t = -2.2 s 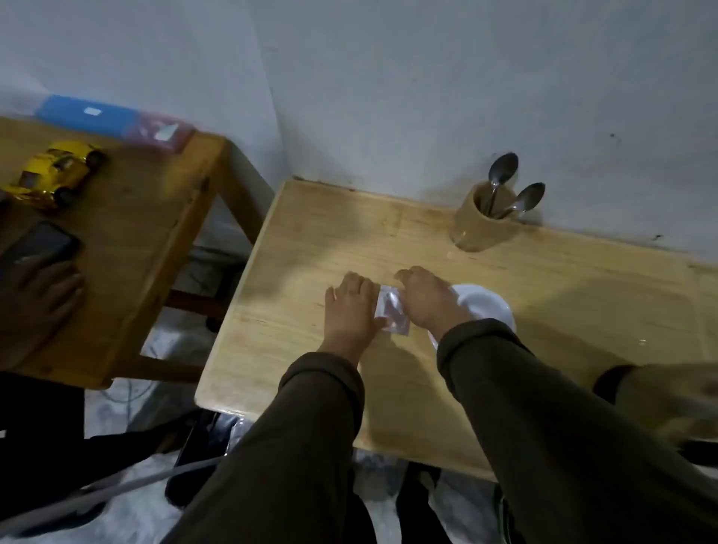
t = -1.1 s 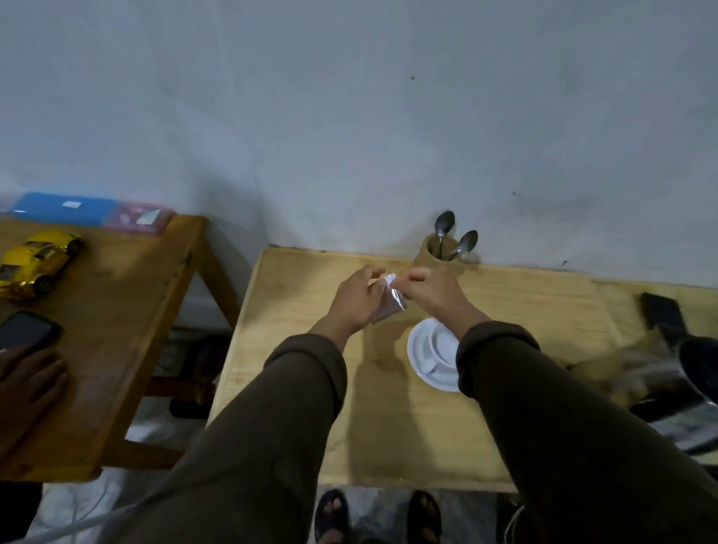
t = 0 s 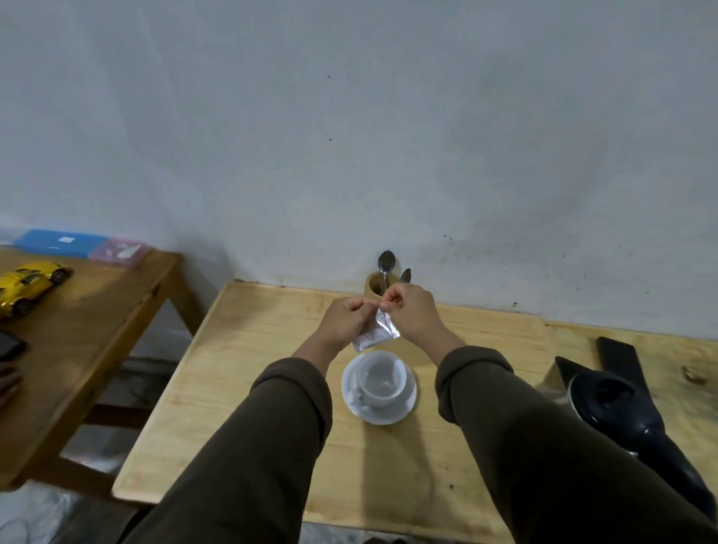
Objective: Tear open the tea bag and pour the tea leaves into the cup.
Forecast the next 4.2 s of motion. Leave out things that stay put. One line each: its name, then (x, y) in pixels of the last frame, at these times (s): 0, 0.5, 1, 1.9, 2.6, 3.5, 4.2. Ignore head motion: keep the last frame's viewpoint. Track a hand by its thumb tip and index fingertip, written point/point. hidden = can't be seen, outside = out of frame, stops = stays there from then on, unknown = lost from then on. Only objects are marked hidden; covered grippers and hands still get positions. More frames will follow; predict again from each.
silver tea sachet: (377, 329) (361, 340) (368, 359) (381, 365) (384, 363) (384, 363) (319, 367)
left hand: (372, 305)/(381, 315) (361, 312)/(371, 324) (367, 331)/(376, 344) (373, 330)/(368, 363) (379, 334)/(362, 362) (378, 357)/(373, 360) (300, 377)/(306, 374)
right hand: (384, 304)/(385, 304) (376, 335)/(375, 342) (398, 365)/(394, 370) (396, 374)/(393, 368) (395, 365)/(396, 372) (394, 369)/(392, 369) (329, 378)/(322, 375)

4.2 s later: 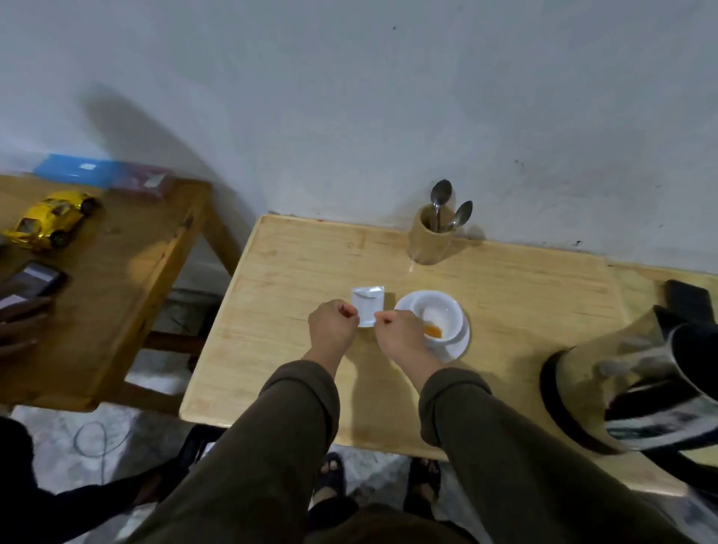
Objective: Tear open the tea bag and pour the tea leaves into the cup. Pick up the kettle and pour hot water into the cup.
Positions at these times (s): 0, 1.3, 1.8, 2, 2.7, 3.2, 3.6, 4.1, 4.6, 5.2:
silver tea sachet: (368, 306) (369, 323) stops
steel electric kettle with black handle: (645, 387) (645, 387) (645, 387) (645, 387) (650, 390) (581, 365) (547, 374) (548, 382) (548, 382) (558, 380)
left hand: (351, 317)/(356, 313) (382, 369)/(374, 359) (476, 446)/(447, 409) (480, 448)/(454, 422) (445, 391)/(428, 395) (409, 341)/(414, 351) (411, 330)/(411, 342) stops
right hand: (382, 318)/(374, 315) (429, 328)/(421, 313) (701, 440)/(714, 404) outside outside (707, 386)/(703, 359) (642, 365)/(638, 344) (629, 359)/(618, 334) (616, 346)/(613, 326) (623, 339)/(619, 319)

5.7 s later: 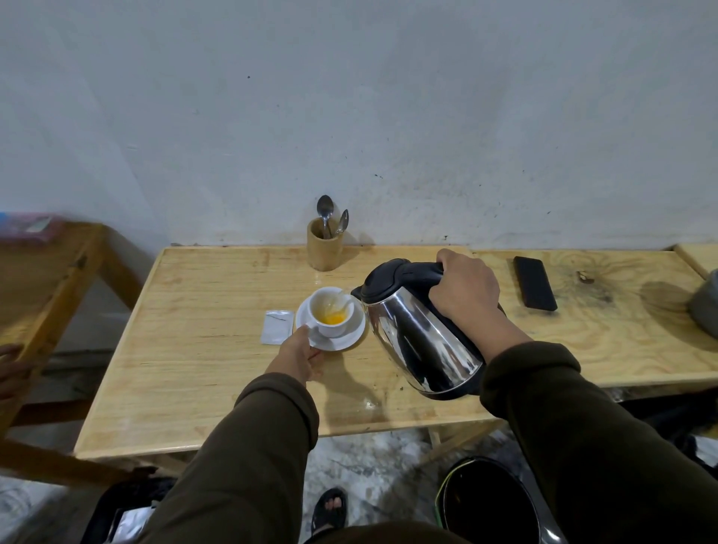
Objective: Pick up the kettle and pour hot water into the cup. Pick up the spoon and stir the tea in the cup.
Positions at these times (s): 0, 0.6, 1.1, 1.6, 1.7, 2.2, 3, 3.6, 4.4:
steel electric kettle with black handle: (423, 331) (420, 332) (419, 332) (423, 324) (434, 318) (501, 319) (498, 330) (503, 316) (503, 316)
left hand: (312, 324)/(319, 337) (310, 325)/(318, 339) (311, 325)/(318, 339) (306, 328)/(316, 342) (318, 343)/(319, 353) (394, 392)/(371, 372) (389, 396)/(368, 371) (380, 378)/(367, 378) (302, 318)/(303, 338)
right hand: (444, 281)/(440, 265) (444, 283)/(438, 269) (442, 281)/(436, 268) (479, 298)/(476, 286) (491, 302)/(489, 288) (567, 340)/(569, 322) (557, 354)/(562, 335) (536, 336)/(558, 310) (361, 273)/(357, 273)

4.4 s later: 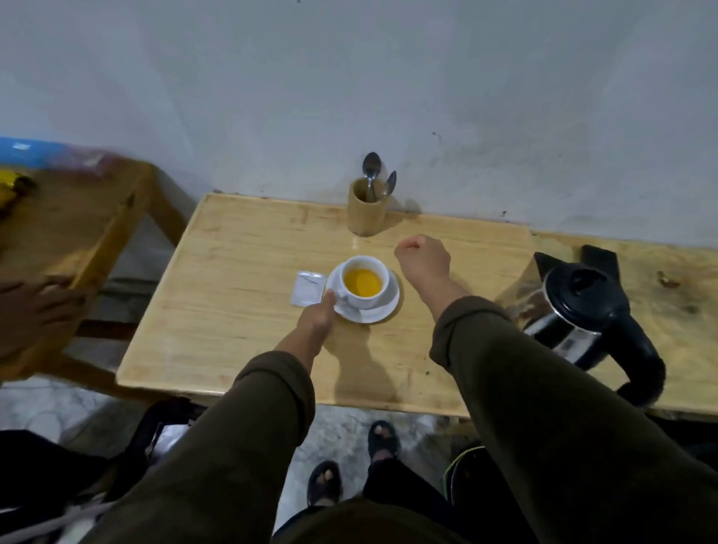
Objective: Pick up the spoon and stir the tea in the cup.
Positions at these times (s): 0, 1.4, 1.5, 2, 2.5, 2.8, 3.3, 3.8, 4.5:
metal spoon: (384, 196) (379, 170) (376, 187) (375, 277) (377, 288) (376, 281) (376, 269) (375, 266) (368, 261)
right hand: (402, 247)/(398, 246) (399, 144)/(395, 146) (402, 156)/(399, 157) (369, 279)/(388, 269) (387, 287)/(389, 287) (377, 281)/(385, 282) (378, 260)/(372, 267) (381, 261)/(375, 256) (372, 253)/(360, 254)

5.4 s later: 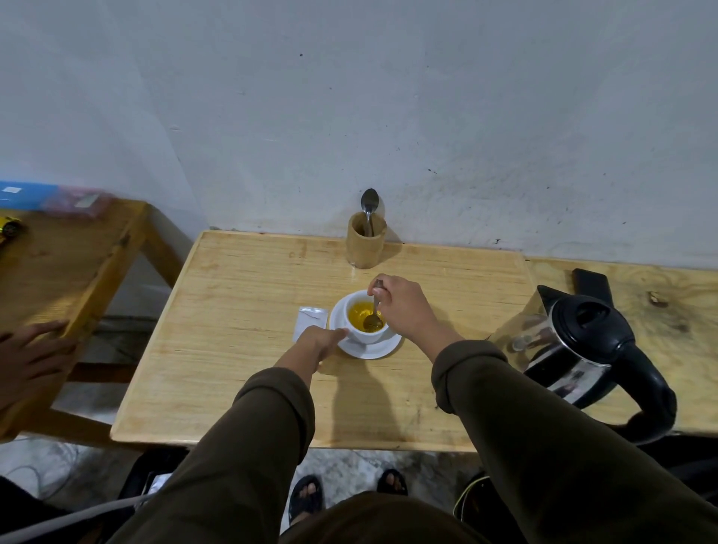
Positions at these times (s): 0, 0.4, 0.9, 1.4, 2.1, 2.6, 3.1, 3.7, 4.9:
metal spoon: (376, 303) (367, 305) (366, 302) (368, 298) (372, 306) (371, 306) (367, 306) (368, 308) (436, 333)
left hand: (348, 328)/(332, 339) (349, 328)/(333, 339) (349, 328)/(332, 340) (348, 329)/(333, 340) (349, 328)/(332, 340) (349, 328)/(332, 340) (349, 329)/(333, 340) (349, 326)/(332, 339) (331, 331)/(338, 338)
right hand: (377, 287)/(369, 294) (374, 290)/(364, 297) (375, 292)/(365, 298) (377, 291)/(365, 298) (378, 290)/(368, 300) (376, 291)/(367, 300) (374, 292)/(363, 300) (372, 300)/(361, 300) (432, 364)/(432, 361)

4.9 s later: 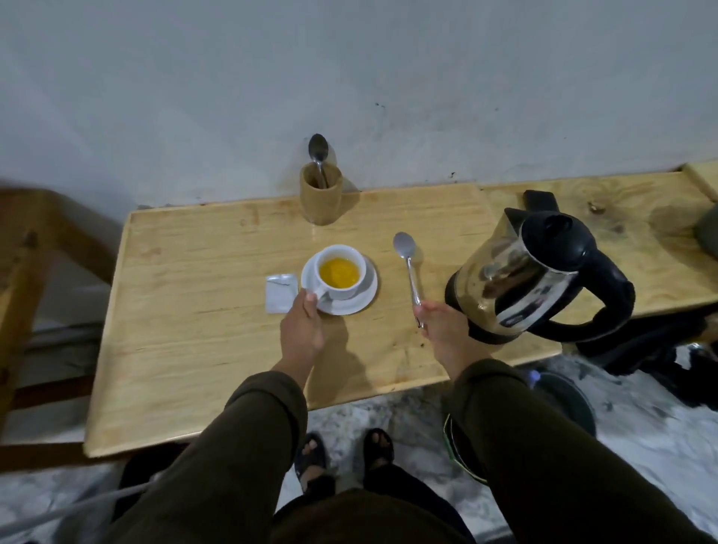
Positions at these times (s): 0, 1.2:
left hand: (307, 294)/(315, 299) (321, 320)/(304, 308)
right hand: (412, 306)/(412, 303) (402, 313)/(408, 320)

